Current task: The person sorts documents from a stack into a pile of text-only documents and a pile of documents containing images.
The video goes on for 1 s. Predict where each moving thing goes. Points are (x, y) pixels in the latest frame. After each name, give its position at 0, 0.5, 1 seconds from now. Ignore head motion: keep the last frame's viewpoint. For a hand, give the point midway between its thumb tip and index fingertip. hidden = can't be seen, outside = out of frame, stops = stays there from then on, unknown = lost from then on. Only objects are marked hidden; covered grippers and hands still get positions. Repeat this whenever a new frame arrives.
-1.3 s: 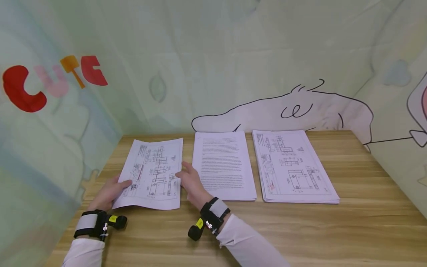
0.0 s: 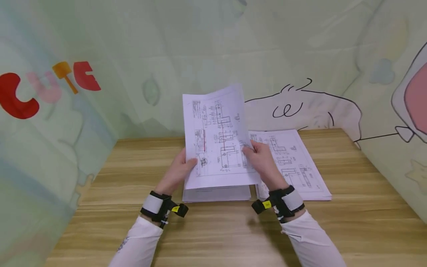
sheet with technical drawing: (218, 139) (266, 140) (281, 160)
left hand: (202, 150) (247, 153) (262, 170)
right hand: (247, 144) (294, 150) (310, 159)

